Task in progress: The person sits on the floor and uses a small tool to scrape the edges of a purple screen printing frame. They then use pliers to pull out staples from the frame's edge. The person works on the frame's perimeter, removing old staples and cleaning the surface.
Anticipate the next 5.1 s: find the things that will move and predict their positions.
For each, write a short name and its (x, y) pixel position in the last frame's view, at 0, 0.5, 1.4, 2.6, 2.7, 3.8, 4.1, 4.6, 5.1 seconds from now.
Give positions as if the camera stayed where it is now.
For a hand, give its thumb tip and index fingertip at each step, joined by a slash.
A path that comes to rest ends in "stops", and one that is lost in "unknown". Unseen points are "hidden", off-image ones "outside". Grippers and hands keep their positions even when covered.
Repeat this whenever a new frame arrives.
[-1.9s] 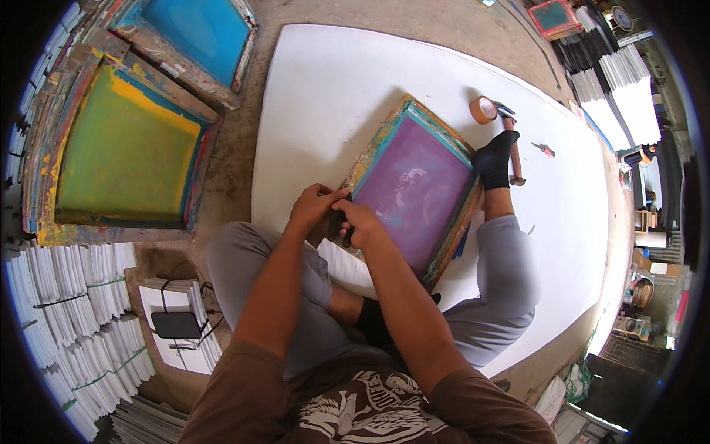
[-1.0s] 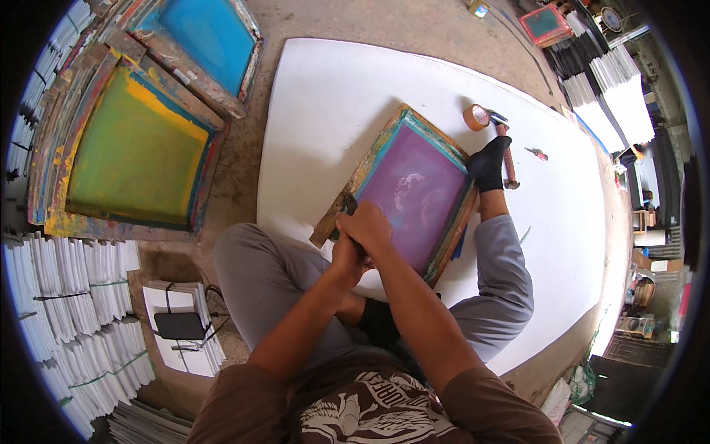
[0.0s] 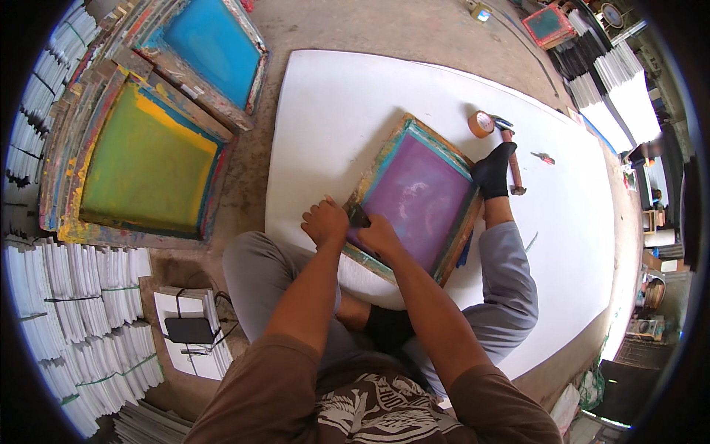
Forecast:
black pliers: (359, 219) (365, 194) (371, 216) (347, 220) (347, 219) (352, 209) (354, 238) (346, 231) (348, 232)
left hand: (329, 199)/(325, 209) (326, 199)/(321, 210) (333, 198)/(332, 202) (334, 201)/(338, 222) (334, 201)/(338, 222) (344, 197)/(342, 217) (355, 206)/(341, 221) (342, 207)/(337, 205) (348, 210)/(344, 206)
right hand: (357, 232)/(363, 226) (356, 204)/(358, 199) (372, 208)/(371, 215) (377, 199)/(382, 198) (378, 200)/(382, 198) (361, 206)/(369, 191) (357, 231)/(357, 229) (351, 224)/(349, 232) (351, 214)/(343, 220)

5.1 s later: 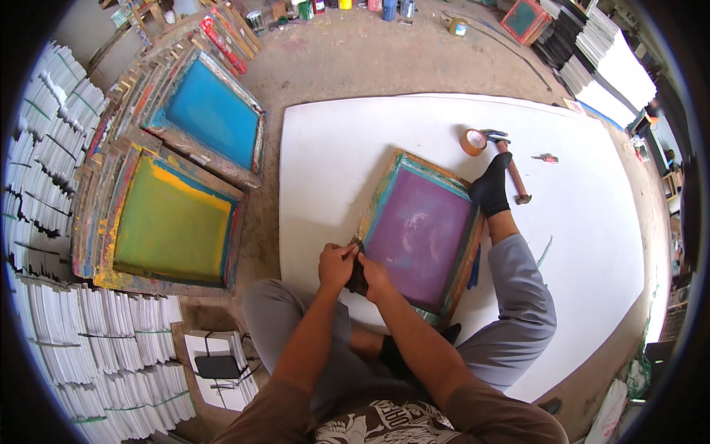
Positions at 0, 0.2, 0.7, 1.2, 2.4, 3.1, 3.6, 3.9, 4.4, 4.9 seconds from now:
black pliers: (358, 270) (357, 266) (355, 273) hidden (364, 256) (370, 218) (364, 218) (370, 235) (361, 261) (357, 259)
left hand: (356, 249)/(353, 246) (358, 247)/(353, 246) (371, 246)/(358, 235) (364, 243)/(361, 236) (340, 237)/(339, 249) (341, 239)/(343, 251) (341, 239)/(342, 251) (342, 239)/(343, 250) (342, 237)/(342, 247) (350, 238)/(351, 235)
right hand: (359, 253)/(353, 260) (361, 251)/(351, 256) (355, 246)/(349, 249) (346, 263)/(368, 256) (365, 266)/(360, 255) (361, 210)/(372, 219) (359, 209)/(368, 218) (368, 229)/(378, 236) (359, 259)/(363, 264) (357, 251)/(356, 254)

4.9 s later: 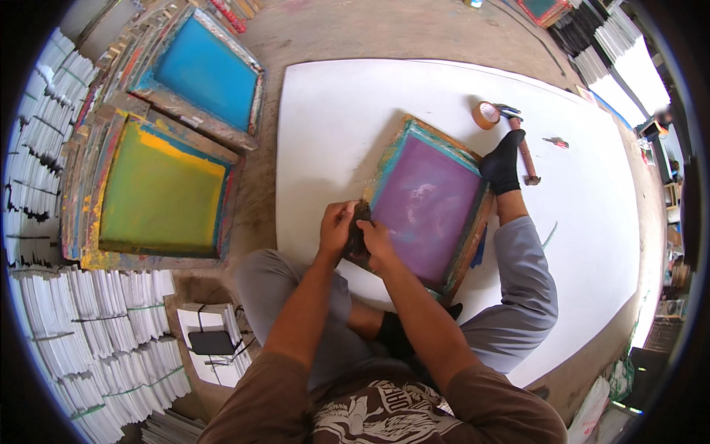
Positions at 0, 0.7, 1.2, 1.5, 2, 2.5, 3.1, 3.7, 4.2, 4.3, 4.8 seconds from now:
black pliers: (359, 228) (365, 223) (366, 217) (369, 217) (373, 202) (371, 186) (360, 186) (376, 234) (365, 224) (365, 224) (368, 218)
left hand: (354, 206)/(354, 202) (352, 207)/(359, 216) (355, 206)/(360, 211) (352, 203)/(354, 206) (346, 203)/(346, 216) stops
right hand: (361, 219)/(358, 222) (358, 223)/(372, 217) (369, 229)/(380, 220) (374, 229)/(382, 218) (370, 216)/(365, 201) (361, 179)/(364, 180) (355, 181)/(359, 187) (376, 220)/(373, 228) (369, 212)/(364, 222) (362, 212)/(360, 221) (370, 227)/(383, 219)

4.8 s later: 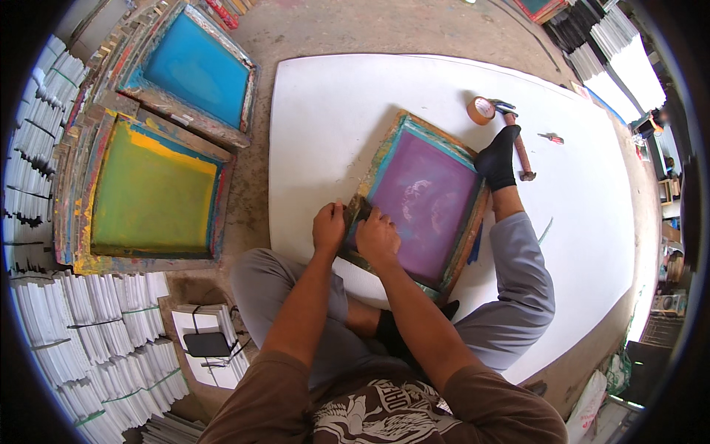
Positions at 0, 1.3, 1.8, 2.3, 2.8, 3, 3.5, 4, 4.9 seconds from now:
black pliers: (362, 215) (360, 184) (364, 224) (358, 215) (356, 217) (362, 219) (366, 218) (359, 212) (367, 201)
small wooden block: (352, 211) hidden hidden (357, 200) (357, 200) (361, 200) (361, 200) (345, 231) (356, 205)
left hand: (338, 201)/(342, 209) (341, 201)/(341, 212) (353, 206)/(350, 202) (353, 208)/(354, 210) (352, 207)/(350, 212) (359, 207)/(349, 216) (364, 209)/(357, 224) (362, 200)/(354, 215) (341, 201)/(341, 212)
right hand: (364, 224)/(376, 216) (359, 175)/(363, 185) (364, 212)/(365, 222) (362, 208)/(371, 200) (364, 206)/(368, 196) (370, 204)/(373, 194) (369, 208)/(375, 195) (348, 229)/(376, 198) (370, 213)/(386, 204)

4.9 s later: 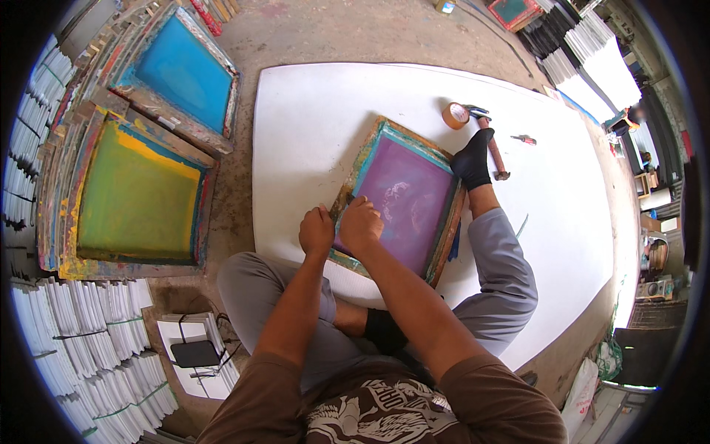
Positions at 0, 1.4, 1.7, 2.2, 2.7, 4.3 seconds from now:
black pliers: (347, 204) (342, 193) (343, 193) (353, 212) (356, 203) (355, 180)
left hand: (322, 206)/(322, 217) (316, 203)/(322, 213) (318, 201)/(322, 211) (341, 207)/(331, 211) (345, 211)/(336, 223) (341, 205)/(332, 197)
right hand: (351, 216)/(366, 207) (337, 184)/(340, 191) (343, 187)/(346, 195) (349, 204)/(349, 214) (350, 201)/(360, 197) (348, 180)/(352, 171)

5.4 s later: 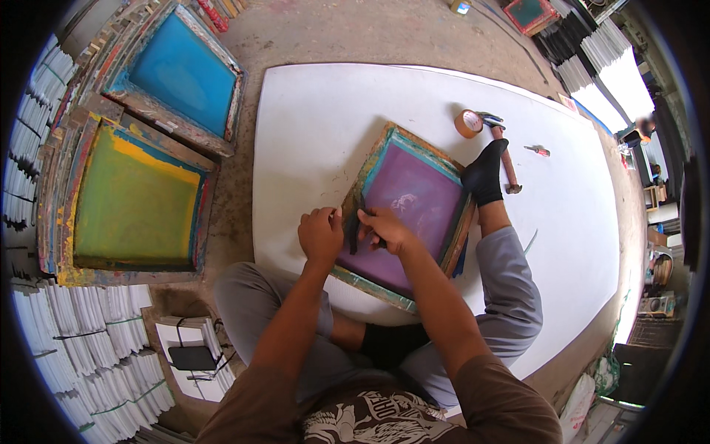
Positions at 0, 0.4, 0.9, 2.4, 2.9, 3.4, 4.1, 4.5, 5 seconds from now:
black pliers: (357, 224) (356, 226) (350, 225) (363, 224) (355, 220) (359, 221) (357, 222) (361, 210) (369, 213)
left hand: (342, 211)/(334, 215) (347, 227)/(341, 228) (338, 220)/(333, 222) (333, 217)/(329, 222) (322, 213)/(326, 220) stops
right hand: (358, 211)/(360, 220) (352, 216)/(352, 226) (351, 209)/(345, 216) (359, 212)/(357, 221) (356, 207)/(354, 217) (360, 206)/(355, 217) (347, 210)/(359, 216) (357, 223)/(373, 212) (361, 227)/(362, 218)

